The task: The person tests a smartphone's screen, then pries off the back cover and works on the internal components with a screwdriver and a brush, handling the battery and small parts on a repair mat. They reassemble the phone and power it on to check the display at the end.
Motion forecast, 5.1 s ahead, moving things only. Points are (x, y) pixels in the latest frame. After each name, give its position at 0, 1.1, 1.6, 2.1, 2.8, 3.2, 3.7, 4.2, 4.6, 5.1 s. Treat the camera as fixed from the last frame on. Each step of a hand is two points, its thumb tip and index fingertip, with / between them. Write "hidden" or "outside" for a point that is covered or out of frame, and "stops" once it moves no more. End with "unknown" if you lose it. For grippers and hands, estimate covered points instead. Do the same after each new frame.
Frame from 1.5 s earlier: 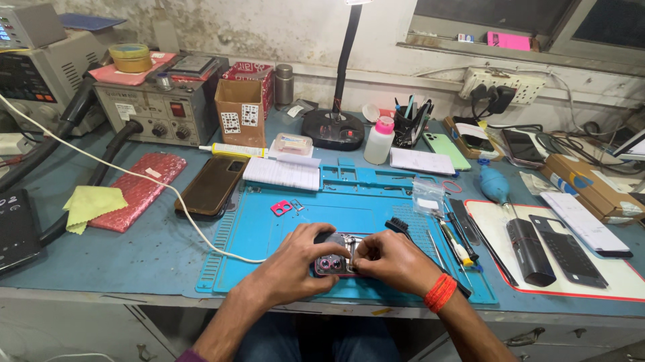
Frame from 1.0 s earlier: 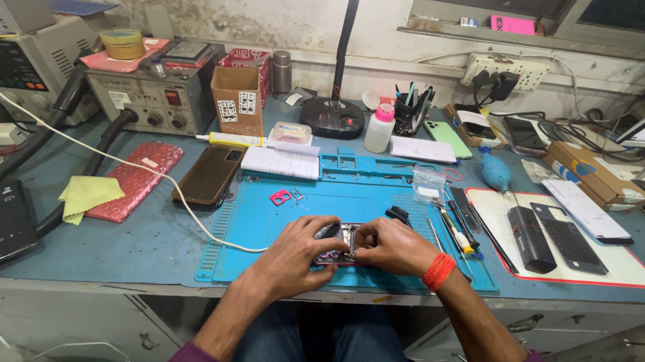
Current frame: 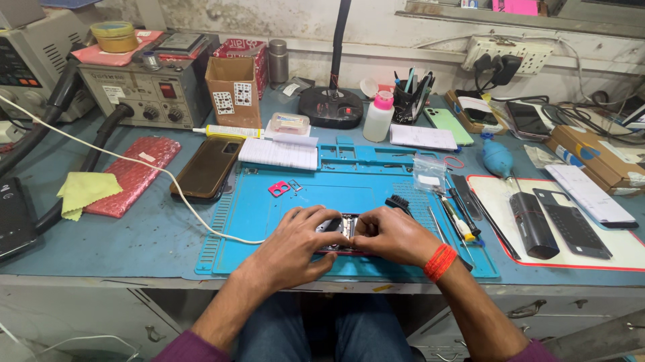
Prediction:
red smartphone with its back cover off: (348, 233) (348, 234) (348, 234) (347, 233) (346, 232) (347, 233) (351, 235) (368, 234) stops
left hand: (331, 258)/(345, 243) (335, 259)/(344, 242) (334, 259)/(345, 240) (335, 259)/(344, 240) (339, 261)/(343, 248) (339, 261)/(345, 242) (338, 261)/(347, 242) (335, 252)/(346, 210) (332, 259)/(333, 233) (338, 247)/(345, 211)
right hand: (355, 241)/(367, 242) (354, 243)/(361, 243) (353, 243)/(364, 245) (353, 244)/(363, 243) (352, 243)/(364, 244) (354, 241)/(362, 241) (350, 232)/(361, 237) (392, 270)/(387, 205) (398, 270)/(390, 202) (402, 255)/(394, 218)

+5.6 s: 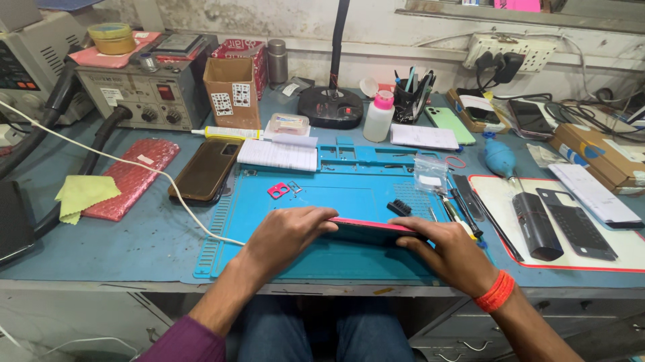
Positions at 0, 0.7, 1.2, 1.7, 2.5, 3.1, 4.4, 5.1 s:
red smartphone with its back cover off: (368, 231) (365, 229) (351, 229) (371, 220) (374, 218) (335, 238) (354, 248) (363, 237)
left hand: (334, 229)/(333, 216) (343, 229)/(343, 209) (343, 232)/(340, 215) (350, 221)/(351, 200) (349, 229)/(348, 207) (309, 244)/(305, 223) (345, 253)/(350, 233) (347, 250)/(356, 230)
right hand: (401, 245)/(395, 222) (399, 235)/(387, 217) (371, 234)/(364, 218) (390, 232)/(394, 204) (407, 221)/(410, 196) (376, 237)/(366, 222) (373, 251)/(364, 232) (392, 250)/(381, 232)

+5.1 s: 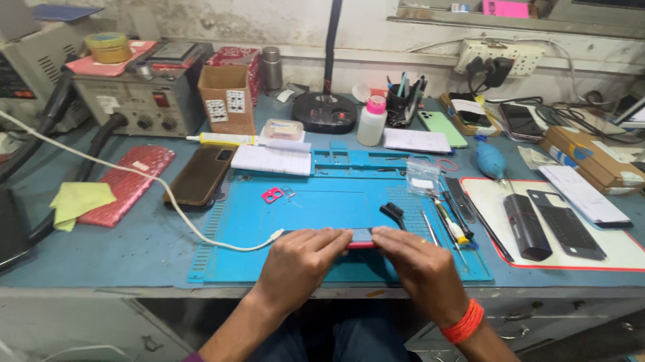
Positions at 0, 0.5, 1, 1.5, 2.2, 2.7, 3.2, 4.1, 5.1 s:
red smartphone with its back cover off: (355, 239) (337, 248) stops
black precision screwdriver: (457, 211) (457, 211) (457, 211) (447, 206) (460, 192) (389, 193) (380, 201) (371, 203) (363, 201)
left hand: (340, 253)/(348, 233) (339, 272)/(354, 256) (292, 205)/(293, 194) (287, 204)/(283, 202) (342, 233)/(342, 221) (355, 254)/(357, 231) (354, 255)/(358, 235) (353, 254)/(357, 237) (352, 252)/(354, 240)
right hand: (385, 252)/(374, 234) (433, 228)/(434, 218) (466, 226)/(473, 223) (466, 228)/(474, 228) (503, 197)/(502, 193) (426, 220)/(441, 188) (418, 227)/(423, 192) (413, 227)/(416, 191) (395, 219)/(405, 199)

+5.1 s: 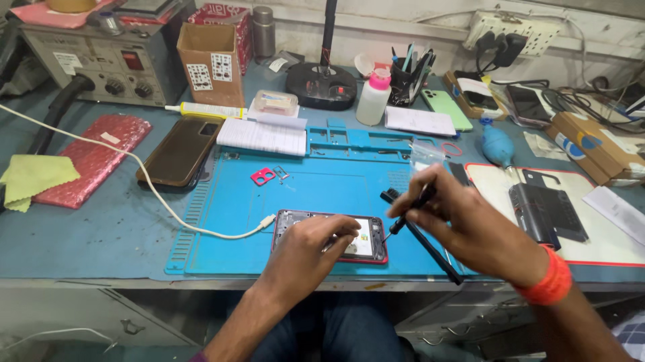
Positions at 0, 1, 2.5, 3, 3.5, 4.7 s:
black precision screwdriver: (410, 210) (405, 208) (410, 226) (412, 221) (406, 234) (404, 228)
left hand: (350, 241)/(353, 229) (350, 243)/(353, 227) (355, 248)/(357, 234) (354, 248)/(356, 235) (355, 251)/(359, 231) (352, 244)/(361, 216)
right hand: (401, 209)/(413, 186) (406, 214)/(410, 190) (414, 233)/(414, 206) (403, 225)/(417, 199) (395, 231)/(400, 211) (399, 230)/(406, 209)

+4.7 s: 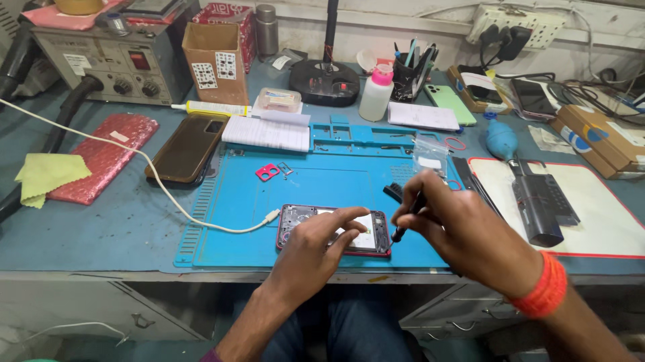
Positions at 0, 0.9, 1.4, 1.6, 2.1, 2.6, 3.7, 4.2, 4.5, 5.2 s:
black precision screwdriver: (406, 221) (422, 204) (416, 203) (409, 198) (406, 199) (405, 200) (404, 201) (402, 191) stops
left hand: (355, 237)/(364, 210) (376, 245)/(379, 210) (376, 241)/(378, 207) (372, 238)/(381, 202) (356, 239)/(379, 202) (356, 239)/(378, 201) (356, 237)/(378, 201) (348, 228)/(358, 193) (307, 210)/(311, 177) (288, 206)/(291, 176)
right hand: (401, 223)/(408, 202) (420, 202)/(442, 178) (416, 207)/(427, 175) (405, 201)/(420, 170) (401, 203)/(411, 174) (401, 207)/(406, 182) (401, 207)/(410, 180) (394, 194)/(400, 169) (395, 187)/(408, 169) (391, 191)/(398, 173)

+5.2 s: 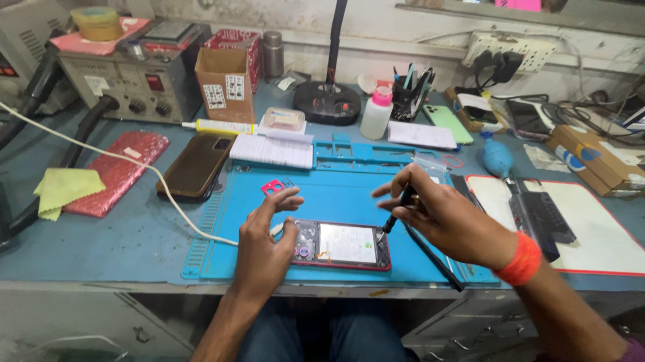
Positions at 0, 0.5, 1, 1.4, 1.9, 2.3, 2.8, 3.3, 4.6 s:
black precision screwdriver: (399, 208) (399, 205) (396, 209) (394, 213) (394, 207) (394, 208) (403, 204) (412, 207) (408, 233)
left hand: (291, 221)/(295, 192) (274, 207)/(277, 179) (264, 205)/(263, 199) (282, 197)/(282, 191) (288, 193)/(285, 190) (300, 191)/(295, 186) (341, 215)/(338, 211) (367, 251)/(371, 214) (365, 274)/(377, 237)
right hand: (390, 208)/(397, 190) (395, 205)/(406, 186) (384, 210)/(392, 190) (392, 212)/(392, 198) (392, 210)/(392, 189) (392, 212)/(393, 193) (396, 207)/(408, 183) (411, 207)/(425, 184) (405, 237)/(407, 215)

